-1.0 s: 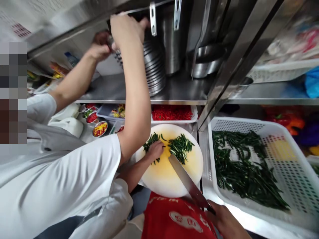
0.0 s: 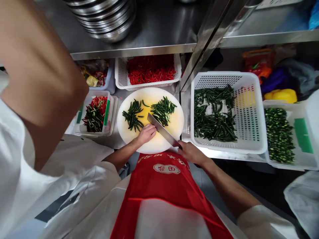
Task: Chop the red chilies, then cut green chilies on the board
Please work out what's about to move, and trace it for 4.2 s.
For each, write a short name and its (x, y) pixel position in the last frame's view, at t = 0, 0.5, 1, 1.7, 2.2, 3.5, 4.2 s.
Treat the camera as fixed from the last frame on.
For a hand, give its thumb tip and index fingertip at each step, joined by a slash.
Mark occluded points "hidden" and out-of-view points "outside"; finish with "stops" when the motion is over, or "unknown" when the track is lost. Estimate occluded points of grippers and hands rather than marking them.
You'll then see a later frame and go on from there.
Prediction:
steel cleaver: (163, 131) (167, 139) (170, 132) (171, 138) (171, 134) (174, 135) (180, 135)
left hand: (155, 131)/(157, 131) (143, 106)/(146, 103) (154, 124)/(155, 126) (158, 133)/(158, 133) (148, 114)/(147, 113) (162, 131)/(163, 131) (157, 112)/(158, 111)
right hand: (180, 149)/(178, 149) (185, 158)/(184, 160) (183, 151)/(179, 151) (186, 157)/(185, 159) (187, 156)/(185, 157) (188, 153)/(187, 155) (196, 154)/(196, 157)

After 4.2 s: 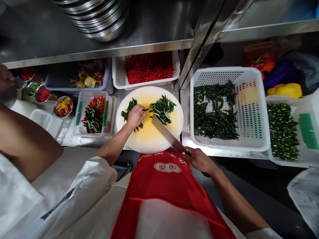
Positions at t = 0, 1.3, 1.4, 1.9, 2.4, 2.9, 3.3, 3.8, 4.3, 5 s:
steel cleaver: (168, 135) (166, 125) (169, 124) (177, 130) (177, 127) (179, 127) (183, 123) (186, 122) (186, 121) (184, 117)
green chili: (145, 110) (162, 128) (161, 128) hidden hidden hidden hidden hidden hidden hidden
green chili: hidden hidden hidden (153, 104) (167, 124) (167, 122) hidden hidden hidden hidden
green chili: hidden hidden hidden hidden hidden hidden (155, 99) (159, 99) (174, 121) (178, 121)
left hand: (145, 114)/(147, 112) (160, 127)/(161, 127) (159, 125)/(160, 125) (151, 107)/(153, 105) (163, 124)/(166, 124) (165, 123)/(167, 124) (155, 105)/(158, 104) (157, 102)/(158, 100) (174, 122)/(175, 122) (177, 122)/(177, 123)
right hand: (184, 154)/(185, 158) (181, 143)/(179, 144) (183, 143)/(181, 144) (194, 149)/(194, 152) (196, 144)/(195, 147) (197, 144)/(195, 145) (200, 142)/(200, 145) (202, 141)/(203, 144) (203, 139)/(202, 142) (198, 136)/(196, 137)

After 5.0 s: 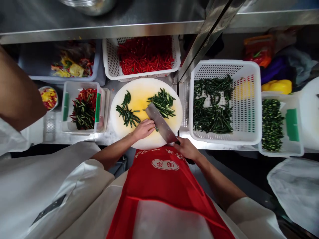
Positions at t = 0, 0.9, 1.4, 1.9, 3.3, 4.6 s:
steel cleaver: (161, 124) (169, 117) (165, 108) (156, 107) (161, 94) (148, 101)
green chili: hidden (142, 108) (156, 115) (156, 113) hidden hidden
left hand: (154, 129)/(155, 130) (139, 110)/(141, 108) (153, 116)/(154, 115) (154, 113)/(155, 113) (162, 108)/(160, 106) (164, 110)/(160, 110)
right hand: (174, 145)/(172, 145) (189, 129)/(189, 131) (190, 106)/(194, 107) (177, 98)/(177, 100) (171, 70)/(173, 69) (141, 78)/(143, 79)

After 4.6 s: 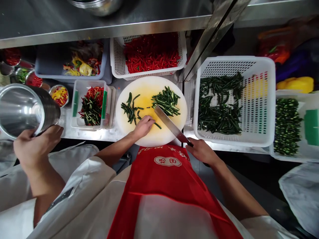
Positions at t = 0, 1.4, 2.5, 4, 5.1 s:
steel cleaver: (171, 125) (160, 144) (158, 137) hidden (156, 79)
green chili: hidden hidden hidden (167, 86) (162, 81)
left hand: (152, 123)/(155, 123) (155, 113)/(158, 115) (156, 130)/(156, 132) (169, 80)/(166, 84) (166, 77)/(164, 79)
right hand: (188, 145)/(185, 146) (162, 172)/(159, 169) (143, 156)/(140, 156) unknown

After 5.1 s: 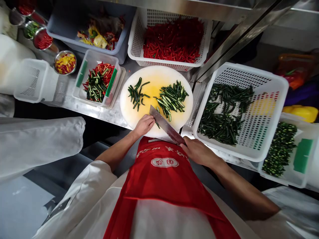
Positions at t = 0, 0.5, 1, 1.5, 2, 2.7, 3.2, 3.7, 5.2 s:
steel cleaver: (166, 126) (166, 130) (171, 116) (172, 118) (170, 114) (176, 122) (169, 120) (162, 119) (170, 120)
green chili: (157, 123) (160, 113) hidden hidden hidden hidden hidden hidden hidden
left hand: (155, 122)/(155, 122) (142, 100)/(142, 102) (154, 112)/(156, 112) (159, 113)/(160, 115) (162, 114)/(163, 115) (154, 90)/(157, 87) (156, 114)/(156, 113) (154, 118)/(155, 117) (157, 116)/(159, 117)
right hand: (178, 142)/(180, 144) (183, 144)/(184, 146) (183, 135)/(183, 138) (187, 136)/(187, 137) (182, 133)/(183, 136) (189, 137)/(187, 141) unknown

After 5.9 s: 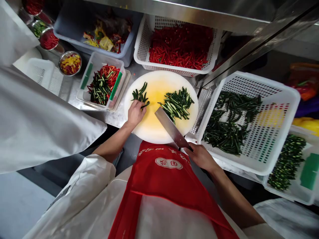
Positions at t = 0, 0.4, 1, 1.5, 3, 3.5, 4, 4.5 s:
steel cleaver: (171, 127) (171, 125) (167, 124) (168, 126) (163, 129) (164, 137) (164, 140) (168, 139)
green chili: (145, 106) (162, 125) (160, 124) hidden hidden hidden hidden hidden
left hand: (145, 108)/(145, 107) (160, 126)/(162, 126) (160, 126)/(161, 126) (143, 116)/(143, 116) (155, 129)/(156, 129) (138, 115)/(139, 115) (59, 74)/(62, 73) (110, 40)/(102, 44)
right hand: (184, 147)/(187, 152) (184, 146)/(186, 150) (179, 143)/(179, 144) (182, 148)/(184, 152) (178, 148)/(179, 150) (180, 156)/(183, 161) (177, 159)/(178, 163) (176, 159)/(176, 164)

